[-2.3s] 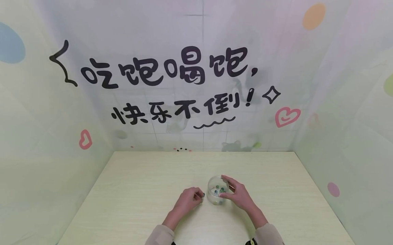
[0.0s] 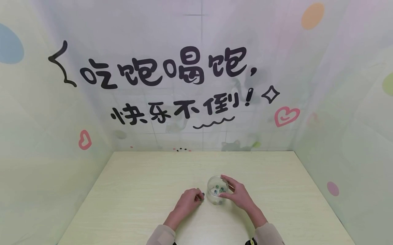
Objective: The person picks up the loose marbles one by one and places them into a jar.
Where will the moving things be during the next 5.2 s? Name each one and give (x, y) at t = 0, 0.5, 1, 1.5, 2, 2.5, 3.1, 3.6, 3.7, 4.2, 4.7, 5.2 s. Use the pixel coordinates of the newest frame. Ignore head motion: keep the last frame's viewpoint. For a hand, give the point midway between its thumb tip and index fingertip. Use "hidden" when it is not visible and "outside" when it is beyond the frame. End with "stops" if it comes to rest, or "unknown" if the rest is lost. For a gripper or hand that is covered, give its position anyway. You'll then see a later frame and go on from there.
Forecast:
green glass marble: hidden hidden hidden hidden (201, 197) (200, 194) (201, 192) (202, 189) (202, 189) (203, 187) (205, 186) (207, 184)
left hand: (196, 201) (196, 201) (196, 200) (196, 199) (196, 197) (196, 194) (196, 190) (198, 189) (198, 189) (199, 186) (200, 184) (202, 184)

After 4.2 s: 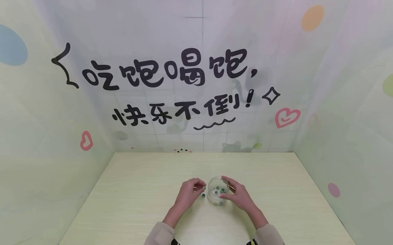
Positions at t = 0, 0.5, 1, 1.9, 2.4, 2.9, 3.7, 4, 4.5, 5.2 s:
green glass marble: (204, 188) (206, 186) (208, 185) (211, 184) (212, 184) (214, 185) hidden hidden hidden hidden
left hand: (200, 187) (201, 185) (203, 184) (206, 183) (208, 183) (209, 184) (208, 184) (206, 183) (203, 182) (200, 184)

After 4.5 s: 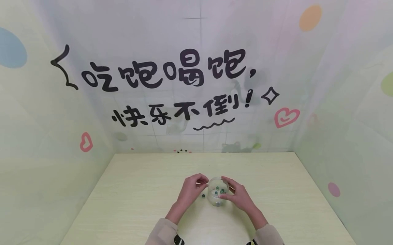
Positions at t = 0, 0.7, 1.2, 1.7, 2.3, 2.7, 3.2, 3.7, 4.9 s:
left hand: (203, 183) (199, 185) (196, 187) (193, 187) (192, 190) stops

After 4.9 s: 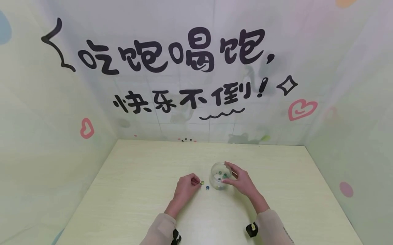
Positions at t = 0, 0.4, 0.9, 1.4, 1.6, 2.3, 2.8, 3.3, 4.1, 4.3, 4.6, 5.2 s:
dark teal glass marble: hidden (201, 183) (203, 180) (204, 178) (205, 176) (208, 174) (211, 172) (213, 172) hidden hidden hidden hidden
left hand: (195, 183) (195, 182) (197, 180) (199, 177) (200, 175) (203, 173) (205, 172) (207, 171) (208, 171) (206, 172) (203, 173) (200, 178)

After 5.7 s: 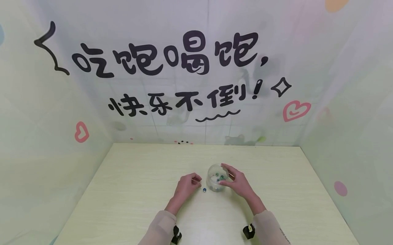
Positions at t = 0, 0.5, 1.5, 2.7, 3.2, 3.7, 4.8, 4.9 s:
yellowish glass marble: (200, 185) (200, 185) (200, 185) (200, 183) (200, 181) (200, 179) (204, 175) (205, 174)
left hand: (196, 182) (195, 184) (195, 185) (195, 184) (195, 182) (196, 178) (200, 174) (200, 173)

